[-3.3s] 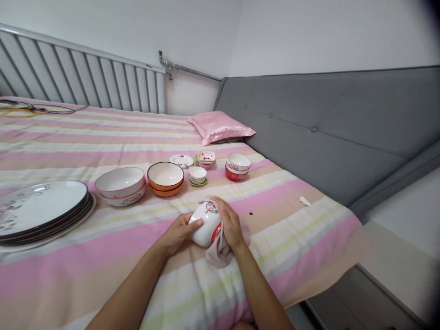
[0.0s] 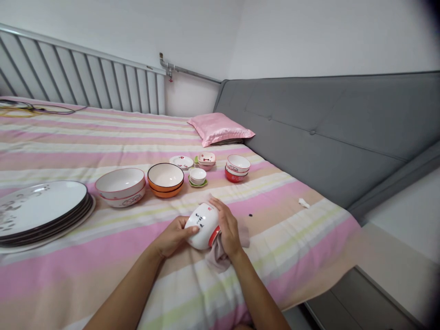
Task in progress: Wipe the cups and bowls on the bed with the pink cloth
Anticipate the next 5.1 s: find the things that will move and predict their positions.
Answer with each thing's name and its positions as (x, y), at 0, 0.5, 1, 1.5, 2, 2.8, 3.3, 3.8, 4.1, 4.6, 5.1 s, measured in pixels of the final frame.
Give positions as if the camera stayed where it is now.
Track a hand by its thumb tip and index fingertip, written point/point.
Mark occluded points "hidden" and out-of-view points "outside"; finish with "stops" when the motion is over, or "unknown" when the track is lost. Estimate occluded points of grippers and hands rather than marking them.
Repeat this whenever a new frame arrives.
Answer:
white patterned bowl with red foot ring: (203, 226) (200, 229) (205, 226) (209, 224) (201, 228) (202, 224) (198, 219) stops
pink cloth: (221, 250) (227, 229) (221, 250) stops
left hand: (201, 229)/(207, 230) (201, 224)/(200, 226) (202, 225)/(209, 221) (205, 252)/(210, 247) (199, 229)/(202, 236) (198, 218)/(206, 217) (190, 207)/(196, 204) (186, 204)/(192, 201) (189, 205)/(195, 202) (194, 208)/(201, 205) (192, 207)/(198, 203)
right hand: (221, 211)/(211, 200) (200, 224)/(188, 215) (224, 206)/(214, 198) (230, 207)/(219, 209) (216, 214)/(206, 202) (220, 209)/(211, 198) (221, 209)/(214, 202) (223, 213)/(222, 209) (208, 226)/(206, 223) (215, 219)/(212, 213) (221, 219)/(216, 215)

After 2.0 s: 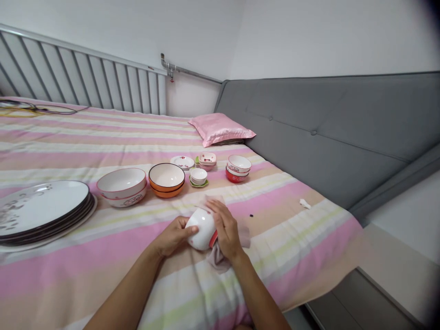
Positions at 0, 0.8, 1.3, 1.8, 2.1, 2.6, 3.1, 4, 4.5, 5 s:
white patterned bowl with red foot ring: (201, 228) (202, 224) (198, 219) stops
left hand: (199, 229)/(203, 236) (199, 218)/(206, 218) (191, 207)/(197, 204) (186, 204)/(192, 201) (189, 205)/(196, 203) (194, 208)/(202, 205) (193, 207)/(199, 203) (195, 208)/(201, 203) (195, 209)/(201, 204) (192, 206)/(198, 202)
right hand: (217, 214)/(206, 202) (221, 209)/(212, 199) (221, 209)/(214, 202) (223, 214)/(223, 210) (209, 226)/(206, 223) (216, 219)/(213, 213) (222, 219)/(217, 215) (216, 219)/(212, 218) (222, 217)/(218, 215) (215, 224)/(209, 220)

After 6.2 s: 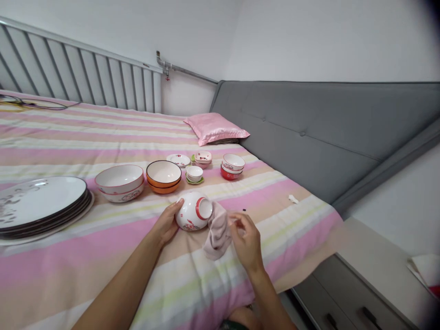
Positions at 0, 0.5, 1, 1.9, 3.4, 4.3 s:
white patterned bowl with red foot ring: (194, 211) (193, 213) (191, 213) (191, 213) (218, 196) (218, 212)
pink cloth: (219, 232) (219, 232) (219, 232) (219, 232) (257, 222) (236, 215)
left hand: (185, 200)/(192, 197) (184, 201)/(190, 198) (183, 201)/(189, 198) (183, 201)/(189, 197) (206, 185)/(212, 182) (203, 203)/(198, 217)

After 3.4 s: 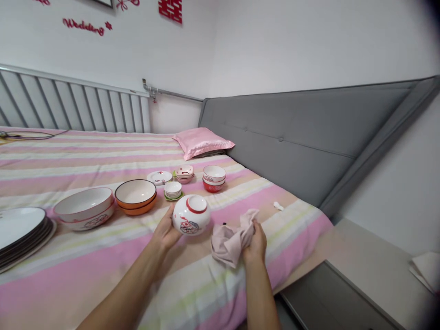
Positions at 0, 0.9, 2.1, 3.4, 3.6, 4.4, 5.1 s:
white patterned bowl with red foot ring: (191, 214) (191, 232) (189, 229) (193, 229) stops
pink cloth: (232, 239) (208, 234) (211, 239) (208, 239) (206, 238) (204, 247) (206, 253)
left hand: (176, 204)/(185, 200) (176, 224)/(170, 241) (193, 236)/(190, 213) (194, 238)/(189, 213) (195, 237)/(190, 213) (194, 238)/(188, 213) (193, 233)/(185, 211)
right hand: (253, 220)/(249, 221) (212, 219)/(207, 211) (194, 225)/(193, 213) (208, 220)/(213, 209) (208, 216)/(211, 206) (202, 221)/(205, 213) (204, 222)/(208, 218)

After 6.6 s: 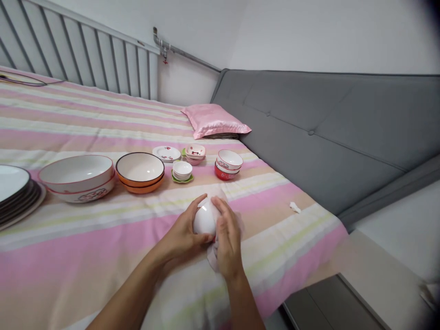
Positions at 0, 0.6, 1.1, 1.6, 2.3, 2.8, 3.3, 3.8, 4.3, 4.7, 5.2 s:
white patterned bowl with red foot ring: (208, 219) (216, 222) (218, 222) (200, 234) (204, 229) (199, 236) (218, 228) (213, 231) (207, 232) (223, 228) (209, 229)
pink cloth: (216, 249) (224, 249) (227, 246) (217, 236) (219, 260) (224, 261) (229, 262) (227, 264) (230, 262) (232, 260) (221, 249)
left hand: (212, 235)/(207, 195) (211, 243)/(213, 234) (213, 224)/(214, 233) (200, 212)/(196, 224) (201, 208)/(200, 219) (205, 219)/(202, 228) (208, 217)/(212, 221) (215, 241)/(222, 234) (215, 244)/(217, 229) (215, 254)/(216, 250) (215, 243)/(212, 243)
right hand: (221, 217)/(216, 199) (228, 215)/(224, 195) (240, 211)/(235, 200) (206, 224)/(201, 203) (229, 211)/(219, 203) (206, 222)/(200, 205) (243, 209)/(232, 202) (236, 212)/(225, 200) (217, 218)/(204, 206) (251, 207)/(235, 200) (225, 216)/(211, 202)

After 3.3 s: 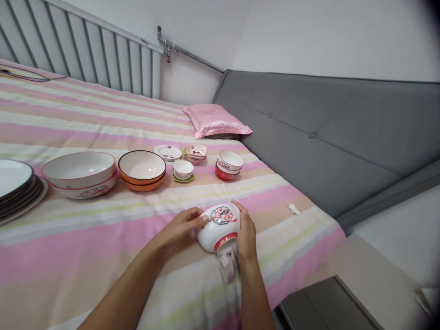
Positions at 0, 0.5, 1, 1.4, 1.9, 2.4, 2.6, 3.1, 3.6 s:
white patterned bowl with red foot ring: (219, 227) (214, 229) (208, 230) (223, 227) (210, 228) (206, 230) (210, 230) (215, 229) (210, 229)
pink cloth: (229, 260) (227, 262) (230, 260) (231, 259) (222, 248) (216, 201) (225, 262) (229, 257) (223, 258)
left hand: (210, 216)/(212, 220) (216, 240)/(222, 233) (216, 243)/(218, 228) (215, 253)/(216, 249) (216, 242)/(213, 242) (216, 241)/(214, 236) (216, 245)/(217, 242) (210, 264)/(215, 246) (210, 240)/(212, 241)
right hand: (244, 209)/(232, 202) (237, 212)/(226, 200) (218, 217)/(205, 205) (251, 207)/(236, 200) (226, 215)/(213, 201) (208, 222)/(195, 211) (224, 216)/(211, 204) (244, 206)/(228, 200) (237, 211)/(225, 199)

